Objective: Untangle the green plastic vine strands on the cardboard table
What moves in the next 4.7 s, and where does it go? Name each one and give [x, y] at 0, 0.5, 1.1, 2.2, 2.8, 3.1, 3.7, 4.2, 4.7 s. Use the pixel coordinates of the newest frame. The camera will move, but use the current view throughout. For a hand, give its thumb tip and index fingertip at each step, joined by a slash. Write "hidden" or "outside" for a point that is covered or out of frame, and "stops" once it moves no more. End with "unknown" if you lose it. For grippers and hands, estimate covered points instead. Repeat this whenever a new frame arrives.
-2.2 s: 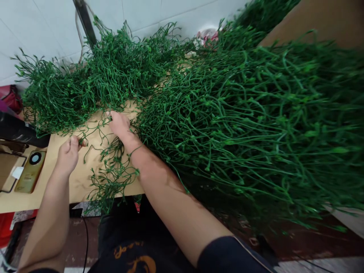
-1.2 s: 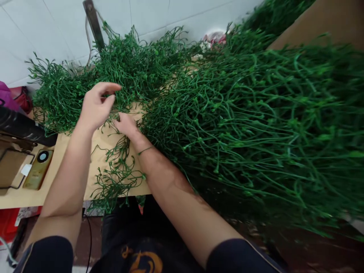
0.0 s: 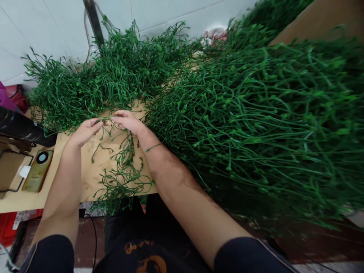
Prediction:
small green plastic vine sprig: [117, 133] [118, 132] [119, 132] [116, 117] [111, 121] [108, 120] [107, 123] [112, 130] [117, 124]
loose clump of green plastic vines: [121, 184] [121, 184] [121, 184] [85, 157] [87, 145] [73, 129] [59, 122] hidden hidden
left hand: [107, 125]/[106, 126] [117, 127]/[110, 138] [49, 146]/[48, 162] [98, 152]/[108, 146] [91, 124]/[87, 128] [59, 111]/[64, 116] [62, 97]/[60, 97] [107, 99]/[112, 100] [123, 130]/[118, 132]
right hand: [109, 118]/[112, 119] [121, 107]/[121, 113] [126, 104]/[124, 108] [129, 88]/[121, 101] [115, 87]/[112, 102] [110, 82]/[109, 99] [104, 93]/[107, 100] [95, 90]/[104, 105] [133, 59]/[119, 83]

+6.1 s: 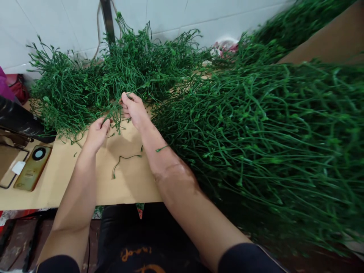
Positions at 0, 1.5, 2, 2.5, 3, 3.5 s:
small green plastic vine sprig: [117, 116] [119, 118] [118, 119] [120, 118] [116, 118] [109, 121]
left hand: [111, 120]/[110, 124] [287, 126]/[258, 126] [117, 118]/[115, 121] [126, 123]/[122, 134] [118, 122]/[110, 122] [116, 118]/[114, 125]
right hand: [119, 89]/[122, 101] [123, 103]/[125, 112] [118, 102]/[119, 111] [123, 103]/[126, 110] [120, 98]/[118, 110] [108, 109]/[104, 116]

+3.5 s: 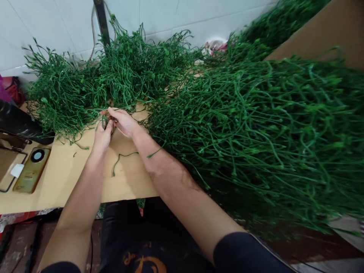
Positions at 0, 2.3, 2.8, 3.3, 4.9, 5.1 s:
left hand: [114, 117]/[112, 124] [181, 133]/[169, 125] [164, 122]/[177, 102] [100, 112]/[104, 114] unknown
right hand: [106, 109]/[102, 115] [107, 114]/[110, 118] unknown

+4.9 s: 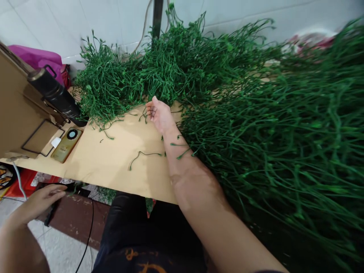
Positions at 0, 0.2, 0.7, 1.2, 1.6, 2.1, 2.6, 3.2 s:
tangled green plastic vine bunch: hidden hidden [101, 114] [112, 109] [135, 126] [134, 121] [136, 123] [138, 126]
right hand: [157, 90]/[147, 106] [154, 91]/[147, 106] [147, 96]/[145, 107] [141, 90]/[142, 103] [131, 105]/[140, 109] [137, 101]/[140, 107] [142, 101]/[145, 103] [132, 104]/[136, 98]

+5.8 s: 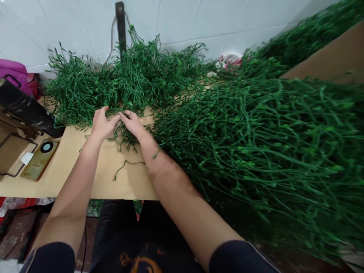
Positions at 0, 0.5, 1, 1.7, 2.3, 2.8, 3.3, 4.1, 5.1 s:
tangled green plastic vine bunch: hidden [125, 133] [126, 134] [123, 135] [125, 139] [125, 136] [124, 137] [125, 138] [131, 141]
left hand: [120, 116]/[113, 107] [116, 121]/[116, 127] [120, 124]/[116, 132] [111, 117]/[110, 129] [131, 111]/[126, 131] [123, 122]/[121, 115] [119, 124]/[114, 134] [109, 129]/[109, 138] [139, 119]/[139, 129]

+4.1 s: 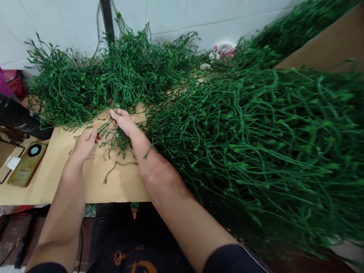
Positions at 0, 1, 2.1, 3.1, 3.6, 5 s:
tangled green plastic vine bunch: [117, 138] [121, 142] [115, 142] [113, 143] [112, 144] [111, 148]
left hand: [99, 130]/[99, 139] [126, 120]/[128, 129] [102, 129]/[103, 134] [98, 127]/[99, 130] [103, 131]/[99, 130] [100, 132]/[100, 136]
right hand: [107, 109]/[113, 117] [108, 107]/[114, 116] [98, 119]/[109, 124] [99, 117]/[107, 124] [95, 125]/[104, 125] [97, 129]/[102, 130]

